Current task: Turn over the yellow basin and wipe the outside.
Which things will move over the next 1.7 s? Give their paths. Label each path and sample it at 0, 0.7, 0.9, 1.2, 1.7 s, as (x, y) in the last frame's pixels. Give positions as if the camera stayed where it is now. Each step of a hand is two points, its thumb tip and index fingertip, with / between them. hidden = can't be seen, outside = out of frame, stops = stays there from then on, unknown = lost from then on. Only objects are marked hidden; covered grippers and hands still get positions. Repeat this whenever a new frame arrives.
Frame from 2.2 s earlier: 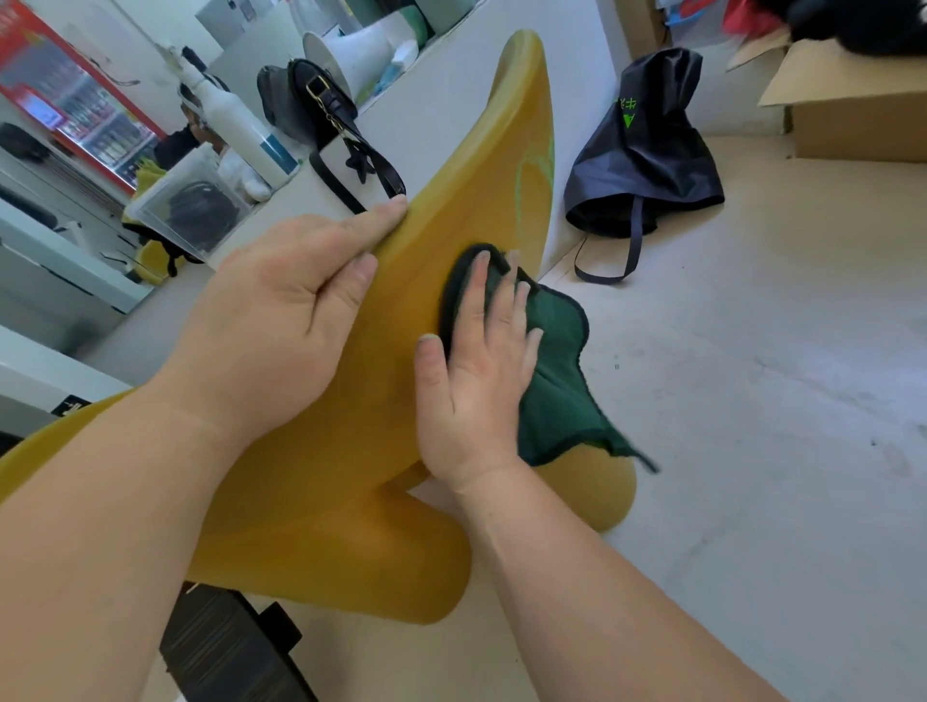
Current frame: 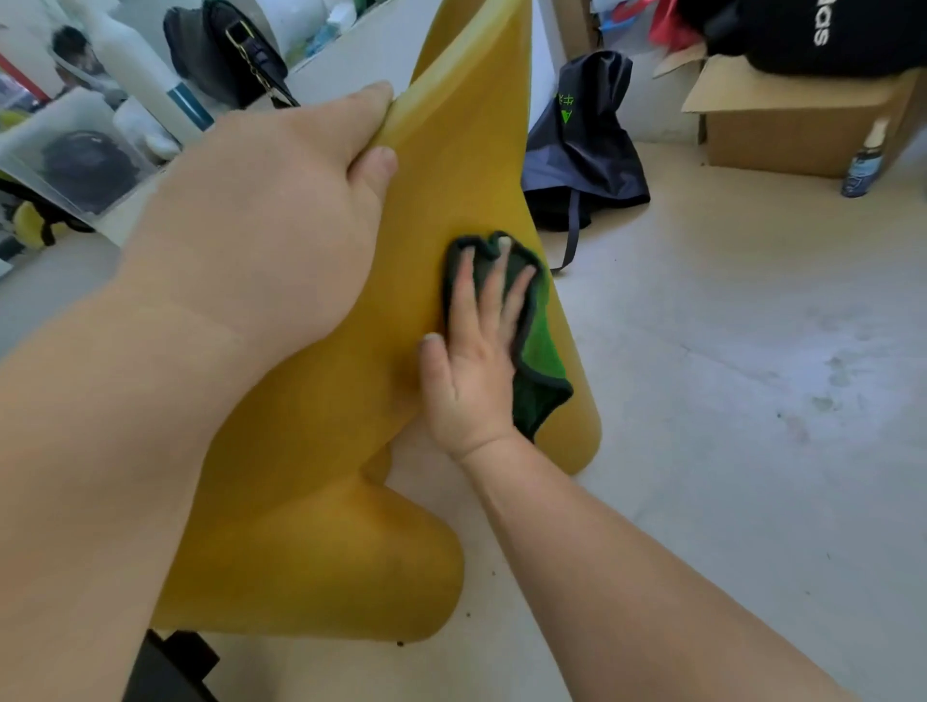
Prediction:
yellow plastic basin with legs: hidden (375, 344) (367, 348) (265, 390) (330, 385)
green rag: hidden (585, 317) (572, 271) (515, 281) (547, 390)

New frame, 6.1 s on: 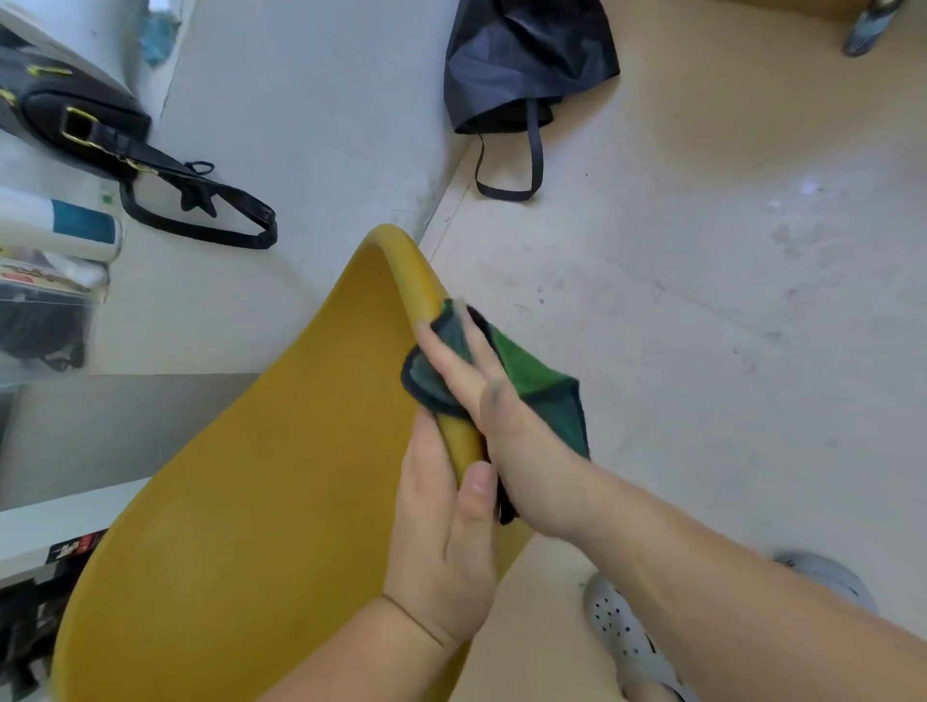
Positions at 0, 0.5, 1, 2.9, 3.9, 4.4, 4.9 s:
yellow plastic basin with legs: hidden (299, 530) (477, 486) hidden hidden hidden (591, 446)
green rag: hidden hidden (611, 466) (609, 356) (546, 342) (540, 331) (564, 324)

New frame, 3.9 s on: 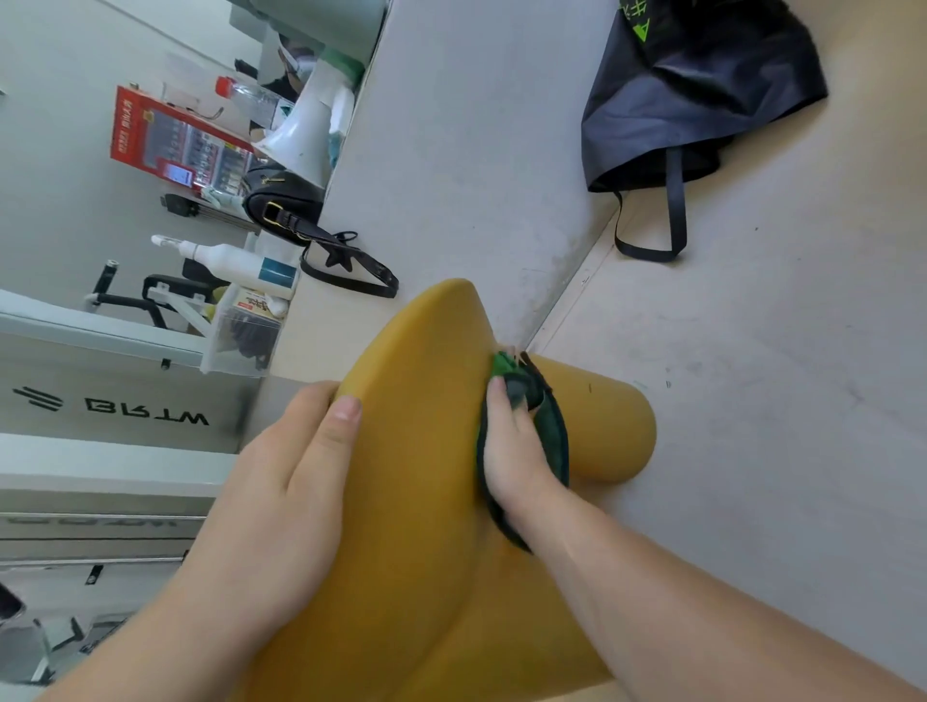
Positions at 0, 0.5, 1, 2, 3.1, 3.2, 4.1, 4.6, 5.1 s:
yellow plastic basin with legs: hidden hidden (395, 558) (385, 490) (348, 512) (345, 515) (382, 533) (406, 506) (333, 635)
green rag: (543, 427) (544, 412) (550, 409) (537, 556) (509, 533) (506, 567) (535, 420) (635, 505) (550, 526)
right hand: (496, 364)/(502, 352) (487, 352)/(490, 337) (466, 334)/(476, 302) (458, 496)/(512, 444) (404, 517)/(452, 431) (383, 562)/(432, 462) (459, 353)/(464, 300) (555, 502)/(555, 443) (452, 556)/(454, 474)

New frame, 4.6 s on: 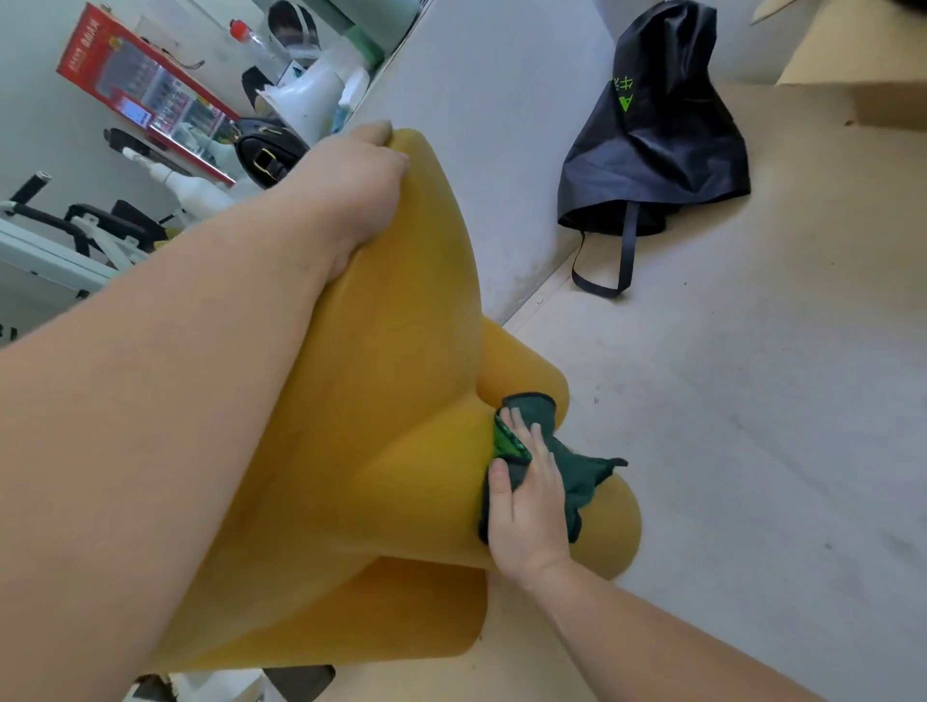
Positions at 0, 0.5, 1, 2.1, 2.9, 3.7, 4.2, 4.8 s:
yellow plastic basin with legs: (369, 427) (323, 485) (229, 445) (345, 582) (446, 482) (459, 436) (442, 433) (395, 455)
green rag: (565, 463) (500, 453) (431, 409) outside (648, 47) (376, 158) (451, 171) (344, 198)
left hand: (381, 153)/(382, 116) (199, 481)/(234, 382) (271, 449)/(281, 328) (303, 369)/(383, 241) (419, 203)/(426, 109) (379, 161)/(388, 146) (365, 160)/(381, 157) (277, 258)/(264, 282)
right hand: (498, 452)/(505, 406) (404, 477)/(424, 397) (431, 385)/(452, 329) (257, 511)/(327, 441) (417, 244)/(449, 150) (365, 161)/(383, 118) (460, 190)/(467, 107) (351, 196)/(346, 165)

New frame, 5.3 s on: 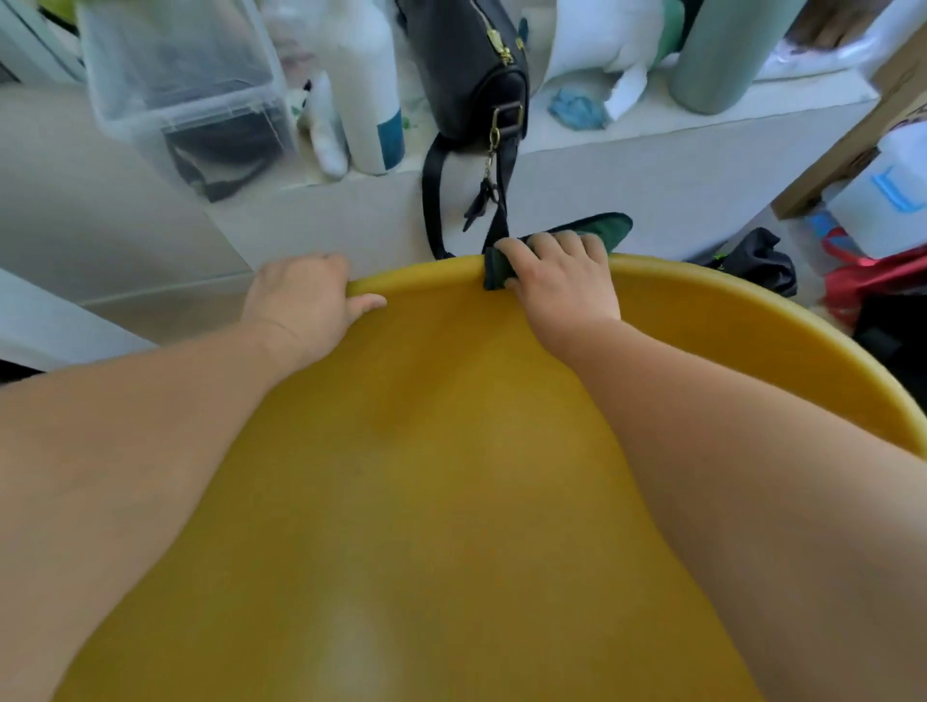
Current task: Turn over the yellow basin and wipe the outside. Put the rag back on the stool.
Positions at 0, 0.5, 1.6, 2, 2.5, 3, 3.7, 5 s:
yellow plastic basin with legs: (442, 492) (448, 465) (430, 386) stops
green rag: (579, 232) (553, 211) hidden hidden hidden hidden outside outside
left hand: (385, 292)/(333, 293) (369, 245)/(333, 247) unknown
right hand: (515, 270)/(514, 241) (502, 237)/(483, 196) unknown

